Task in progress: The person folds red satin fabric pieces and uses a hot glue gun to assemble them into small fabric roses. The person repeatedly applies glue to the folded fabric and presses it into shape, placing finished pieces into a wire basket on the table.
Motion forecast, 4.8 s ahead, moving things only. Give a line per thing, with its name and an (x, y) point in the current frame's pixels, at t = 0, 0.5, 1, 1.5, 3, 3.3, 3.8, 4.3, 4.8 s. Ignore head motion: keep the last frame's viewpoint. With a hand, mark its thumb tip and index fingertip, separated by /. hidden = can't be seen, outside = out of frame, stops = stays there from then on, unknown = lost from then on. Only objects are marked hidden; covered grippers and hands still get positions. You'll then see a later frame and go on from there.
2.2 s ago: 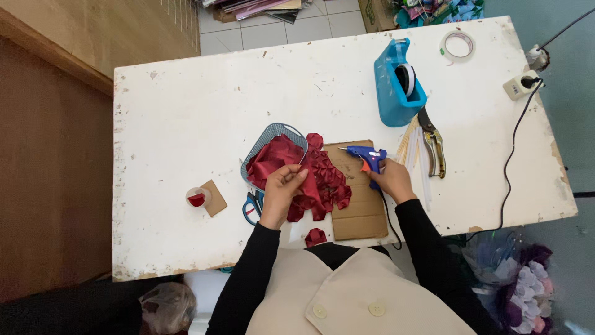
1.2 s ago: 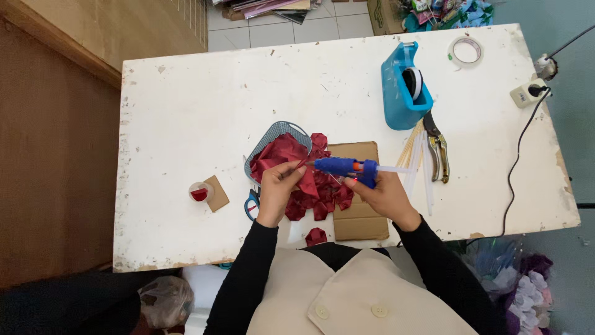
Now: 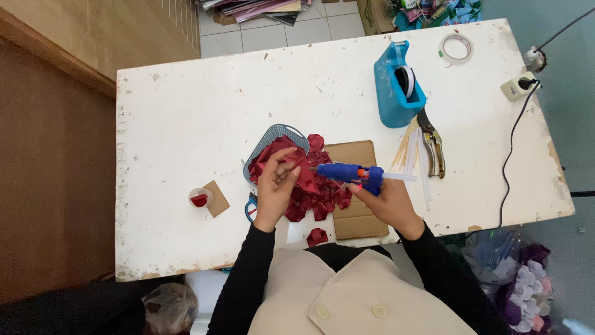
blue hot glue gun: (354, 174) (352, 173) (358, 179) (351, 180) (369, 149) (365, 156) stops
red satin fabric piece: (304, 175) (304, 175) (301, 171) (299, 170) (298, 182) (307, 183) (306, 190) stops
left hand: (296, 169)/(291, 149) (296, 168)/(291, 147) (291, 165)/(285, 146) (287, 165)/(282, 147) (291, 171)/(291, 164) (301, 171)/(298, 158) (301, 177)/(304, 175) (299, 181)/(305, 179) (307, 186)/(309, 183)
right hand: (354, 184)/(356, 183) (352, 183)/(352, 180) (359, 190)/(363, 193) (351, 190)/(352, 188) (367, 158)/(370, 157) (328, 162)/(325, 154) (310, 175)/(307, 171) (319, 184)/(312, 186) (313, 186)/(312, 181)

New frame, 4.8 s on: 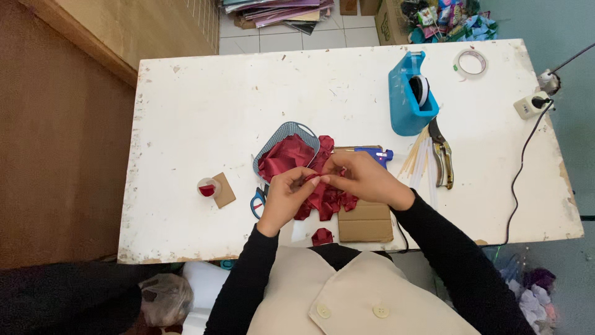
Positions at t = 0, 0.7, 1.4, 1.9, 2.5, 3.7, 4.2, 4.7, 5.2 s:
red satin fabric piece: (315, 187) (306, 172) (313, 169) (317, 174) (317, 172) (309, 171) (306, 173) (315, 175) (317, 179)
left hand: (318, 180)/(320, 178) (300, 160)/(304, 157) (306, 163)/(308, 159) (310, 168)/(312, 165) (304, 168)/(306, 164) (317, 173)/(317, 168) (316, 174)/(316, 173) (326, 184)/(325, 177) (310, 177)/(312, 176)

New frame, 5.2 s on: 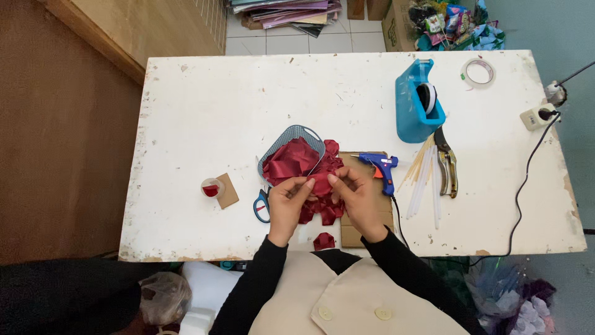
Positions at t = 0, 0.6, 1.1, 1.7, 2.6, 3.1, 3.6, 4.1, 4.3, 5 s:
left hand: (314, 182)/(315, 181) (317, 180)/(317, 179) (316, 180)/(319, 177) (314, 181)/(317, 178) (310, 173)/(311, 170) (265, 161)/(271, 179) (258, 162)/(261, 165) (285, 162)/(282, 150) (299, 166)/(298, 163) (293, 162)/(297, 152)
right hand: (329, 177)/(329, 178) (330, 180)/(329, 177) (332, 179)/(333, 178) (328, 184)/(328, 180) (332, 171)/(333, 172) (339, 164)/(342, 159) (291, 174)/(293, 171) (303, 163)/(305, 175) (306, 167)/(304, 181) (379, 177)/(390, 176)

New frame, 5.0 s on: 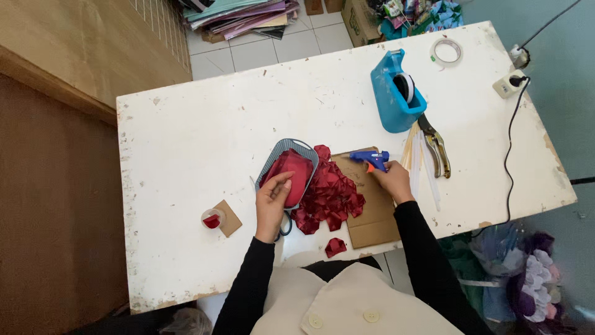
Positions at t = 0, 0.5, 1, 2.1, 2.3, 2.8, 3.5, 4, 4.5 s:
blue hot glue gun: (374, 159) (365, 176) (338, 184) (336, 193) (335, 194) (344, 194) (335, 182) (332, 197) (332, 195)
left hand: (290, 180)/(292, 170) (290, 185)/(287, 168) (284, 185)/(281, 167) (282, 185)/(276, 165) stops
right hand: (373, 172)/(383, 169) (360, 190)/(371, 206) (335, 195)/(347, 195) (332, 206)/(349, 212) (334, 203)/(351, 212) (337, 206)/(354, 208) (333, 193)/(349, 198) (333, 209)/(348, 213) (330, 206)/(343, 205)

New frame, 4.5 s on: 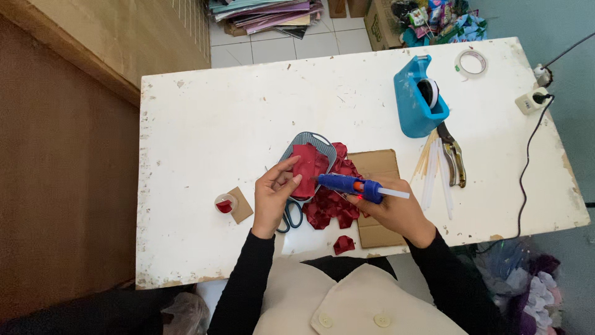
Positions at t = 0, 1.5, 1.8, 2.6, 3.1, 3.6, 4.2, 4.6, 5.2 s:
blue hot glue gun: (353, 186) (390, 166) stops
red satin fabric piece: (305, 171) (312, 165) (312, 161) (317, 184) (318, 184) (314, 185) (309, 189) stops
left hand: (299, 177)/(294, 157) (291, 166)/(289, 145) (291, 164)/(298, 160) (306, 172)/(311, 174) (304, 171)/(310, 172) (298, 171)/(306, 174) (293, 174)/(300, 177) (292, 172)/(299, 175) (301, 176)/(300, 172)
right hand: (349, 197)/(362, 198) (329, 156)/(322, 160) (334, 159)/(329, 161) (320, 176)/(323, 165) (332, 181)/(319, 178) (327, 185)/(311, 181) (320, 184)/(307, 180) (320, 184)/(308, 182) (313, 184)/(309, 172)

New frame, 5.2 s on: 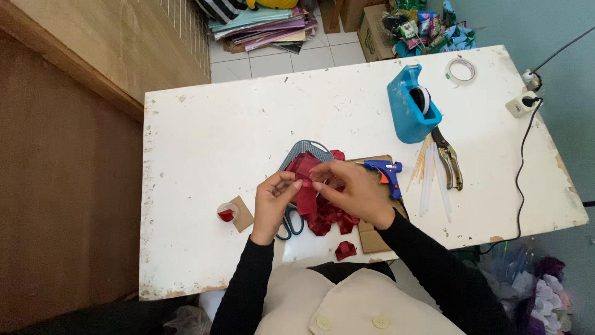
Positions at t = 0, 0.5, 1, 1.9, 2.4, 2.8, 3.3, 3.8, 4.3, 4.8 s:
red satin fabric piece: (306, 191) (310, 193) (312, 191) (299, 184) (297, 175) (305, 179) (311, 185) (312, 187) (317, 189) (329, 200)
left hand: (302, 181)/(301, 177) (304, 184)/(305, 183) (307, 184)/(305, 182) (294, 176)/(295, 177) (293, 178)/(292, 175) (296, 184)/(301, 175) (304, 187)/(306, 188) (307, 193)/(309, 194) (311, 193)/(311, 194) (331, 201)/(329, 199)
right hand: (314, 187)/(308, 175) (312, 185)/(312, 184) (312, 175)/(310, 173) (306, 192)/(307, 187) (304, 183)/(306, 164) (316, 185)/(317, 182) (318, 190)/(317, 189) (320, 191)/(321, 193) (324, 194)/(325, 194) (329, 207)/(329, 205)

